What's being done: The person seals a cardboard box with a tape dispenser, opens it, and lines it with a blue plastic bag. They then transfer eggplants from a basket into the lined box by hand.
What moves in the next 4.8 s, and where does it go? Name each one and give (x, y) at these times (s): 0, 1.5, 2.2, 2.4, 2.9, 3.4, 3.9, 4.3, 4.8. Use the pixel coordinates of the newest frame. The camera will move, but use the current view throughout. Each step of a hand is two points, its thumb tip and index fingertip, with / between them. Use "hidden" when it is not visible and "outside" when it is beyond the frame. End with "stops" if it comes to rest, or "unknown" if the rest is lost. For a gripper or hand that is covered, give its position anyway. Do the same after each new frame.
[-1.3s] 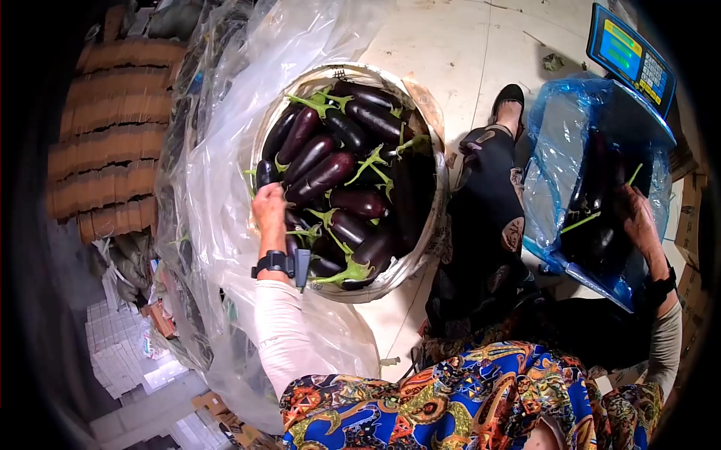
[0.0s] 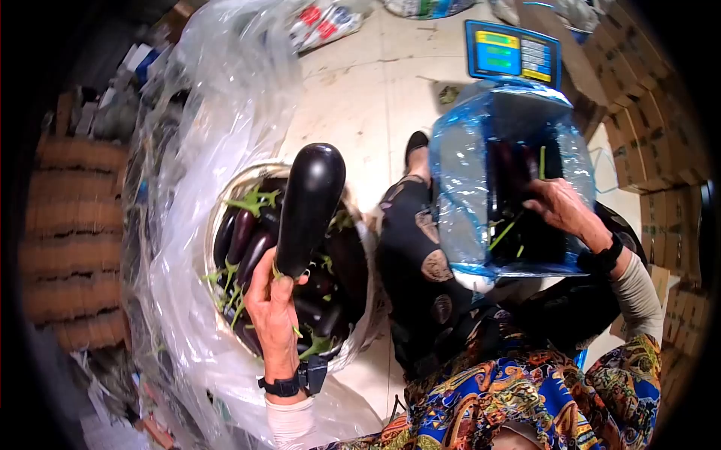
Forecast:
small curved purple eggplant: hidden hidden (249, 334) (232, 346) (344, 145) hidden hidden hidden hidden
reddish-purple eggplant: (330, 322) (330, 322) (330, 322) (330, 322) (330, 322) (330, 322) (330, 322) (335, 319) (269, 291)
left hand: (286, 274)/(278, 247) (411, 215)/(412, 195) (251, 344)/(251, 339) (222, 364)/(236, 352) (308, 142)/(334, 155) (283, 155)/(292, 149) (279, 318)/(268, 302) (341, 339)/(321, 314) (266, 329)/(256, 303)
right hand: (532, 202)/(533, 187) (563, 200)/(553, 192) (542, 202)/(541, 192) (541, 202)/(540, 194) (539, 228)/(535, 215) (539, 236)/(534, 222) (536, 226)/(531, 214) (538, 224)/(532, 211) (541, 223)/(534, 210)

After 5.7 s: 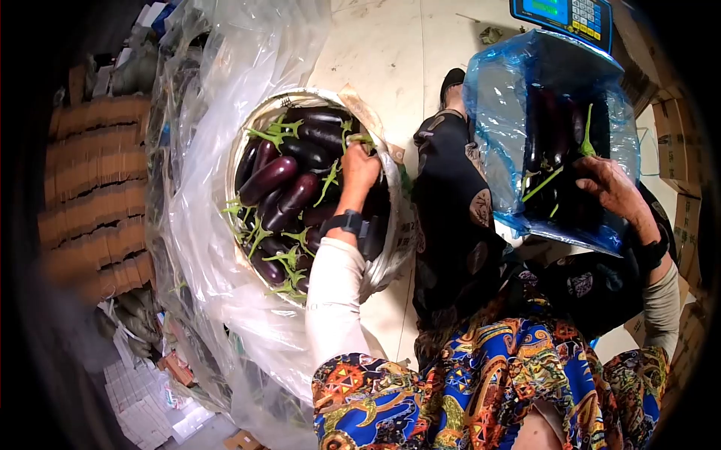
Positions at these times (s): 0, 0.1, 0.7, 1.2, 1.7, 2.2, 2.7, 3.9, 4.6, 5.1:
dark eggplant: (367, 180) (364, 163) (390, 34) hidden hidden hidden hidden hidden hidden hidden
long purple eggplant: hidden hidden hidden hidden (354, 233) (266, 234) stops
glossy black eggplant: hidden hidden hidden hidden hidden hidden hidden hidden (391, 213) (314, 184)
left hand: (377, 153)/(365, 142) (356, 143)/(351, 135) outside (328, 116)/(303, 110) (341, 196)/(296, 184) (304, 189)/(295, 169) (333, 173)/(333, 162) (303, 176)/(303, 170) (401, 197)/(402, 177) (263, 178)/(271, 159)
right hand: (583, 183)/(578, 166) (583, 184)/(580, 167) (573, 211)/(569, 188) (579, 214)/(574, 191) (578, 196)/(572, 178) (576, 188)/(572, 174) (578, 192)/(573, 174) (577, 206)/(571, 184) (576, 182)/(572, 174) (575, 183)/(571, 175)

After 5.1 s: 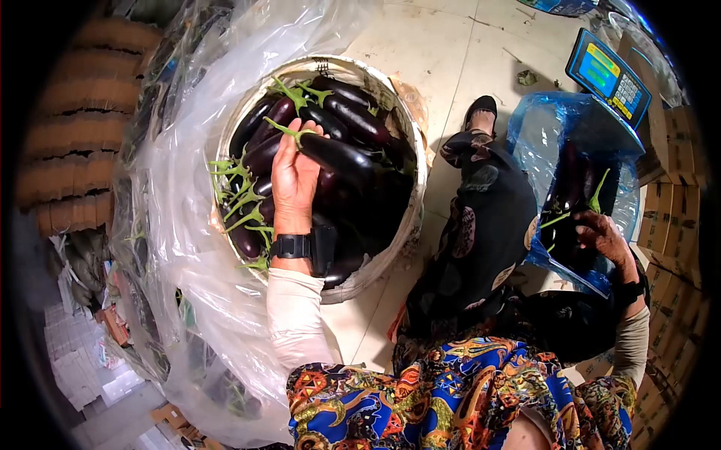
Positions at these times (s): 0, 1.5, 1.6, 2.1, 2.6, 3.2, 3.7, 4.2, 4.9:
short black eggplant: (328, 123) (328, 123) (328, 123) (331, 131) (290, 97) (336, 94) stops
plump purple eggplant: (359, 119) (359, 119) (359, 119) (359, 119) (359, 119) (368, 133) (402, 134) (295, 120) (378, 131)
left hand: (287, 134)/(299, 117) (292, 153)/(291, 146) (294, 164)/(291, 157) (319, 108)/(295, 108) (255, 105)/(236, 117) (363, 104)/(358, 113) (376, 107)/(396, 103) (283, 93)/(289, 95) (384, 178)/(375, 159)
right hand: (579, 228)/(575, 221) (584, 243)/(582, 223) (583, 242)/(581, 222) (583, 232)/(581, 218) (583, 232)/(580, 218) (597, 211)/(604, 199) (583, 219)/(592, 188) (593, 205)/(599, 195) (600, 205)/(606, 198)

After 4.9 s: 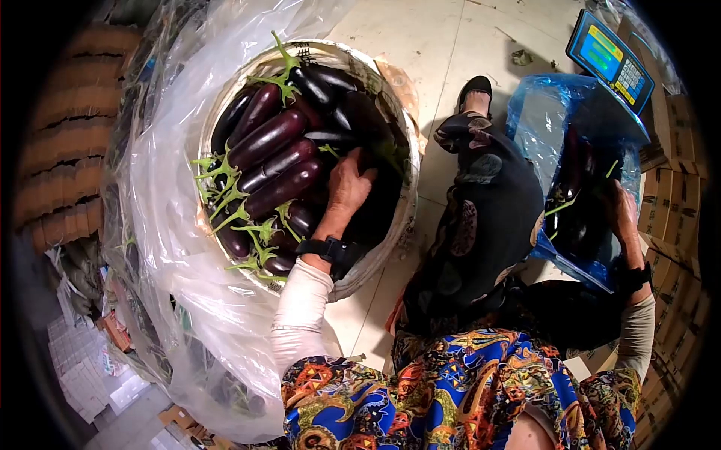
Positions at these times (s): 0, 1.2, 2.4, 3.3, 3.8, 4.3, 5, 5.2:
large dark purple eggplant: hidden hidden (324, 168) (397, 133) (582, 175) (583, 198) (457, 83) (343, 171)
left hand: (373, 168)/(362, 148) (316, 183)/(317, 171) (239, 138)/(270, 129) outside/(376, 13) (592, 73)/(593, 99) (609, 131)/(602, 150) outside/(472, 0) (350, 73)/(353, 94)
right hand: (601, 193)/(608, 185) (597, 195)/(603, 177) (592, 201)/(597, 179) (591, 207)/(600, 201) (595, 202)/(603, 204) (596, 206)/(603, 206) (608, 205)/(611, 197) (604, 208)/(609, 197)

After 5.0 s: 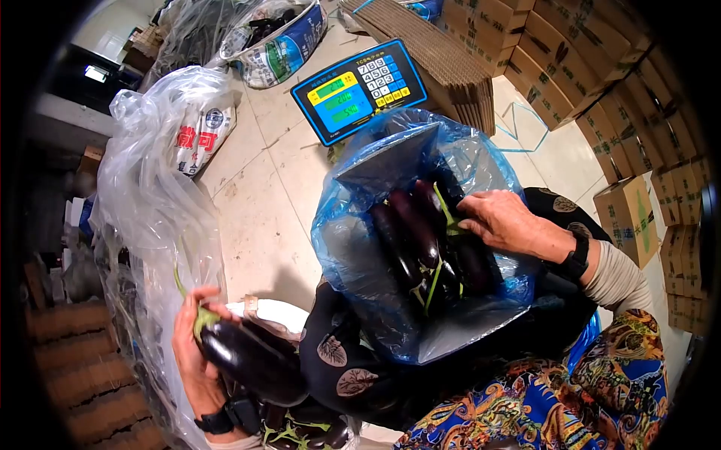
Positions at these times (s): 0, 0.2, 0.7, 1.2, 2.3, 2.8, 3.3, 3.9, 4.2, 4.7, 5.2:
long-stemmed dark eggplant: (473, 262) (471, 265) (470, 261) (464, 270) (471, 262) (471, 264) (475, 259) (430, 254) (446, 271) (417, 271) (453, 263)
large dark purple eggplant: (252, 359) (279, 399) hidden hidden hidden hidden hidden hidden hidden hidden hidden
left hand: (188, 294)/(212, 291) (233, 351)/(248, 353) (283, 356)/(277, 349) (327, 320)/(327, 304) (354, 314)/(358, 299) (354, 315)/(359, 299) (369, 297)/(373, 281) (446, 272)/(422, 231) (455, 292)/(435, 247) (429, 272)/(401, 238) (466, 251)/(443, 219)
right hand: (467, 226)/(466, 212) (467, 231)/(465, 212) (444, 229)/(452, 220) (441, 211)/(460, 209) (448, 223)/(461, 214) (450, 222)/(463, 217) (440, 213)/(452, 208) (436, 186)/(451, 199) (445, 204)/(464, 206) (464, 243)/(458, 236) (485, 331)/(499, 310)

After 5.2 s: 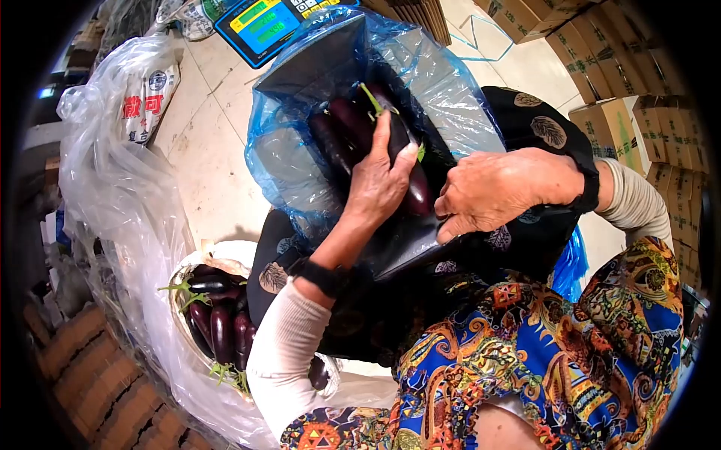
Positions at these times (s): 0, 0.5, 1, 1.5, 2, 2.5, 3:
long-stemmed dark eggplant: (403, 163) (390, 150) (367, 213) (331, 201) (372, 119) (382, 119) (381, 116)
left hand: (416, 147)/(386, 116) (400, 154)/(365, 111) (369, 235)/(356, 196) (321, 231)/(332, 169) (363, 134)/(378, 103) (398, 121)/(380, 91) (389, 110)/(369, 85)
right hand: (449, 240)/(465, 216) (444, 210)/(443, 190) (444, 115)/(445, 101) (406, 65)/(401, 57) (411, 40)/(415, 31) (409, 92)/(415, 82) (420, 90)/(422, 77)

